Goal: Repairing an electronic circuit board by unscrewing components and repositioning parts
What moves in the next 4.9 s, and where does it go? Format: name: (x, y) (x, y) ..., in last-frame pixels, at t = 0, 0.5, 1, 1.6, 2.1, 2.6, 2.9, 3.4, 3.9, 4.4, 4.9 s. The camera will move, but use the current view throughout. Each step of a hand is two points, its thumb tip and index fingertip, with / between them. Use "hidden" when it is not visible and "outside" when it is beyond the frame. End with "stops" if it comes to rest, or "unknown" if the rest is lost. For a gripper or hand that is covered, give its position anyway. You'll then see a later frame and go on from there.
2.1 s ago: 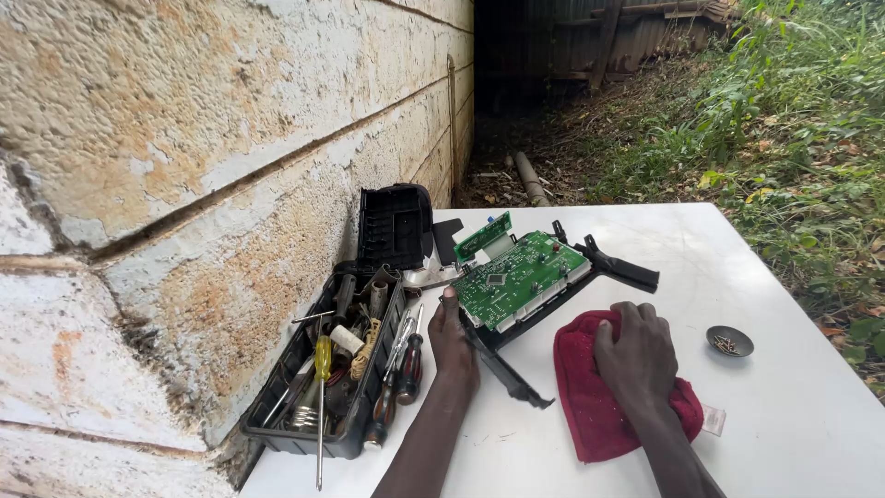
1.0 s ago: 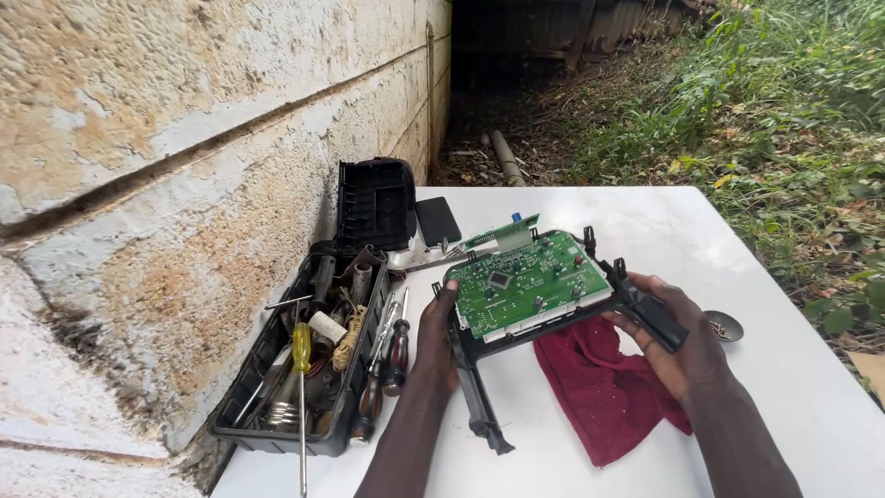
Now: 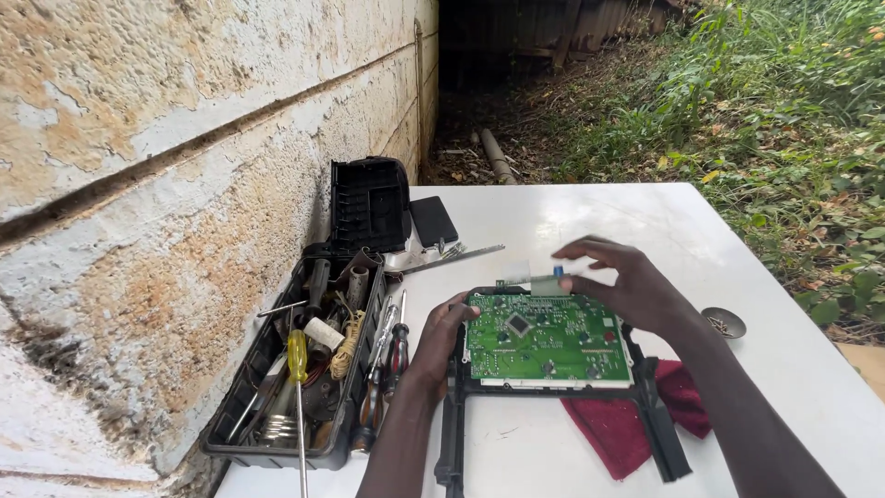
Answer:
green circuit board assembly in black plastic frame: (546, 338) (549, 343) (550, 347) (549, 346) (545, 343) (533, 318) (530, 311) (534, 305) (532, 306) (534, 295) (532, 291)
dark red cloth: (629, 412) (629, 412) (629, 412) (629, 412) (629, 412) (629, 412) (635, 448) (536, 460) (530, 445) stops
left hand: (462, 322)/(471, 300) (467, 324)/(476, 301) (478, 319)/(488, 285) (473, 318)/(485, 288) (474, 315)/(477, 287) (466, 302)/(459, 284) (467, 300)/(454, 282) (471, 286)/(467, 274) (472, 283)/(457, 263) (618, 300)/(549, 229) (549, 94)/(533, 75)
right hand: (556, 283)/(555, 258) (563, 255)/(555, 252) (555, 275)/(541, 280) (562, 260)/(559, 217) (611, 277)/(587, 256) (682, 405)/(676, 336) (693, 468)/(669, 441) outside/(550, 476) (628, 317)/(633, 302) (625, 326)/(625, 303) (619, 313)/(620, 283)

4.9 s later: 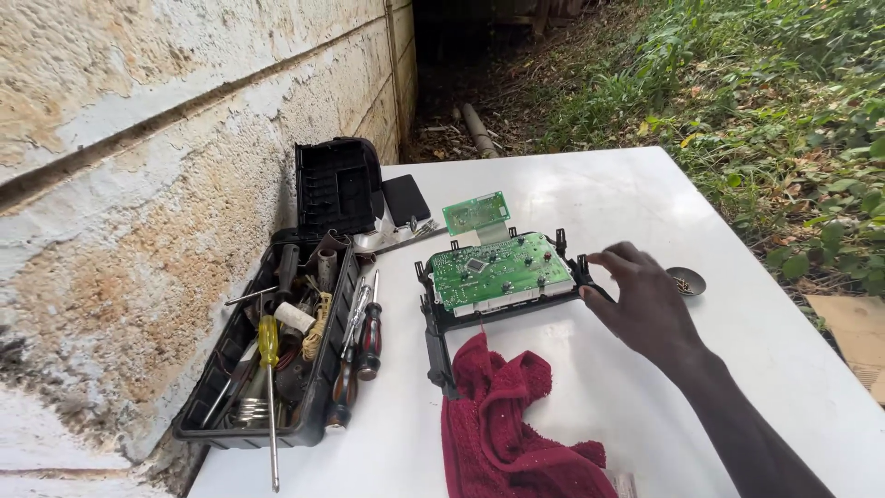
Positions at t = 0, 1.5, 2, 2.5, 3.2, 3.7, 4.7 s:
small red-capped component: (548, 255) (553, 273) (551, 276) (548, 277) (556, 274) (563, 260) (684, 274)
right hand: (586, 292)/(588, 261) (566, 275)/(552, 265) (556, 276)/(554, 272) (553, 276)/(553, 274) (557, 277)/(548, 272) (564, 260)/(556, 258) (683, 275)/(690, 281)

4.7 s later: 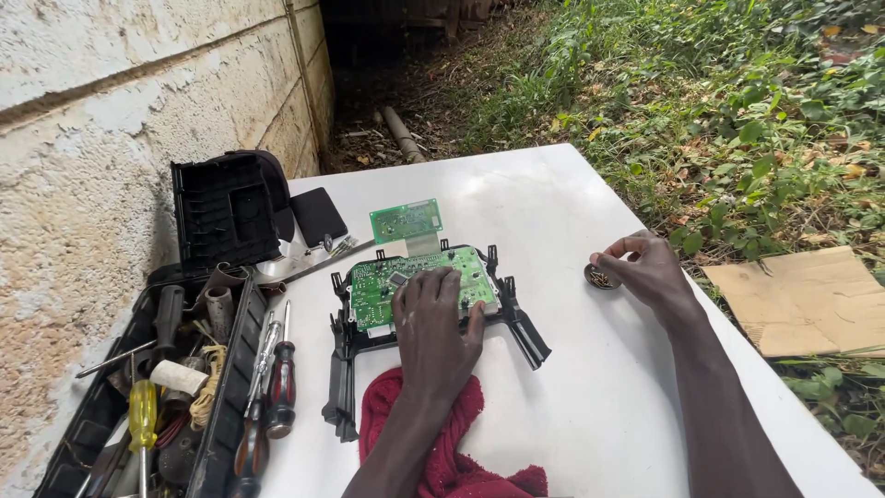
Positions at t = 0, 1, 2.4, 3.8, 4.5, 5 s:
small black and green component: hidden (465, 299) (469, 291) (612, 240) hidden hidden
left hand: (478, 307)/(460, 276) (470, 308)/(439, 252) (459, 313)/(431, 289) (458, 315)/(430, 289) (465, 319)/(439, 294) (464, 318)/(440, 297)
right hand: (595, 260)/(602, 265) (468, 301)/(478, 296) (478, 292)/(464, 294) (613, 242)/(615, 244) (463, 272)/(474, 278) (477, 269)/(471, 279)

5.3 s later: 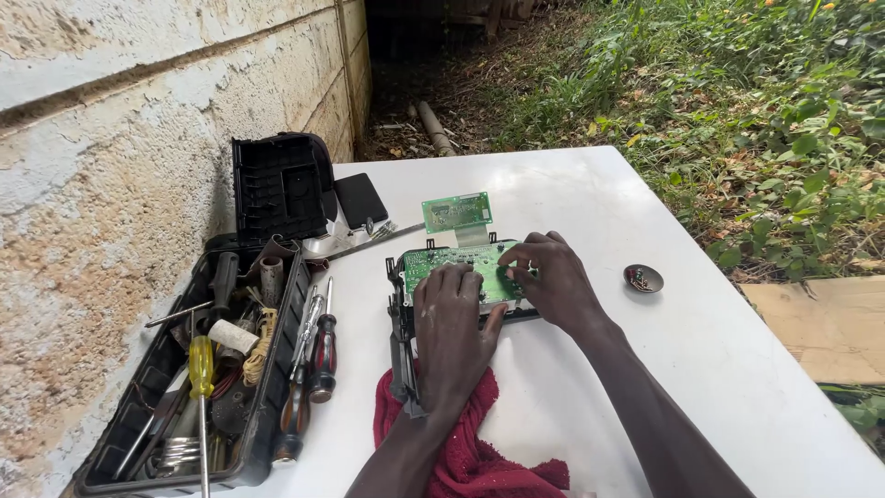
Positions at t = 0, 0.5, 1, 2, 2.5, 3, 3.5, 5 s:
small black and green component: (509, 268) (512, 265) (586, 244) hidden hidden hidden hidden hidden
small black and green component: hidden hidden hidden hidden (500, 247) (502, 250) (494, 252) (478, 224)
left hand: (504, 307)/(482, 286) (505, 308)/(484, 286) (505, 308)/(484, 286) (507, 311)/(484, 287) (508, 307)/(487, 284) (510, 306)/(487, 270) (453, 238)/(460, 232) (416, 203)/(424, 199)
right hand: (515, 272)/(507, 268) (516, 261)/(507, 263) (594, 240)/(586, 236) (616, 243)/(615, 239) (504, 244)/(509, 246) (508, 249)/(504, 250) (496, 250)/(499, 248) (489, 212)/(483, 205)

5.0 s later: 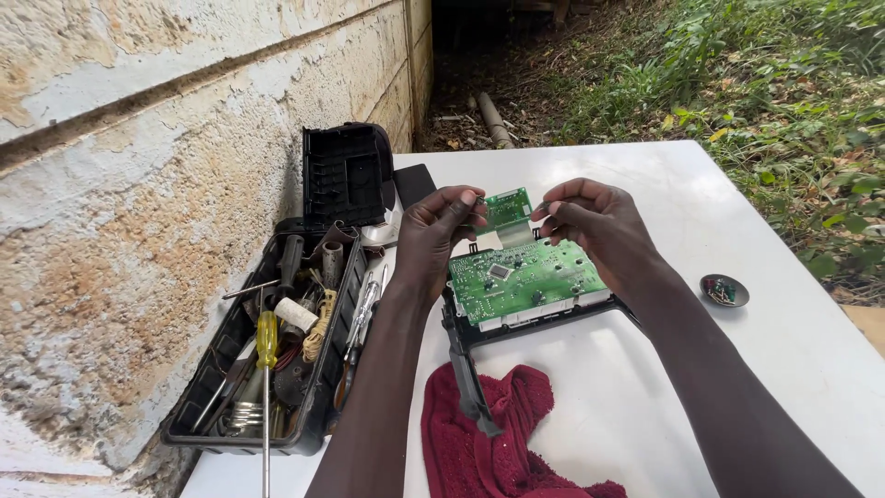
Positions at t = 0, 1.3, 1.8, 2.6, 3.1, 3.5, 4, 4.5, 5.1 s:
small black and green component: (536, 220) (726, 275) (715, 282) hidden hidden hidden hidden hidden hidden
small black and green component: hidden hidden hidden (539, 298) (539, 298) (539, 298) (539, 298) (536, 298) (569, 283)
left hand: (473, 196)/(481, 192) (530, 241)/(532, 232) (501, 250)/(504, 239) (459, 267)/(439, 234) (460, 297)/(446, 227) (464, 290)/(471, 248) (487, 286)/(493, 282) (488, 285)/(488, 286) (501, 266)/(491, 268)
right hand: (549, 208)/(543, 200) (734, 275)/(730, 280) (719, 278)/(730, 290) (633, 255)/(628, 250) (528, 262)/(527, 264) (528, 260)/(527, 259) (550, 273)/(554, 280) (534, 298)/(539, 300) (586, 239)/(567, 257)

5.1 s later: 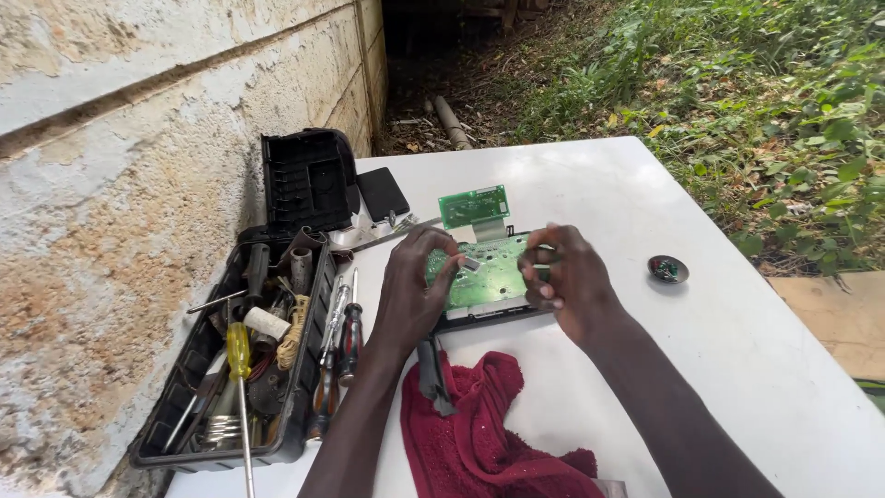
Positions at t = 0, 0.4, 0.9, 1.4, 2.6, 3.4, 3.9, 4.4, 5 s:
small black and green component: (531, 268) (563, 240) (686, 229) (694, 236) (696, 237) (696, 241) (699, 278) (699, 285) hidden
left hand: (468, 257)/(459, 260) (560, 247)/(550, 240) (646, 273)/(637, 233) (674, 269)/(680, 247) (667, 270)/(678, 256) (655, 278)/(669, 255) (657, 274)/(670, 244) stops
right hand: (543, 227)/(528, 245) (555, 226)/(563, 247) (679, 241)/(674, 217) (695, 245)/(686, 232) (697, 242)/(701, 222) (686, 236)/(693, 238) (701, 241)/(687, 245) (690, 291)/(697, 283) (687, 266)/(683, 253)

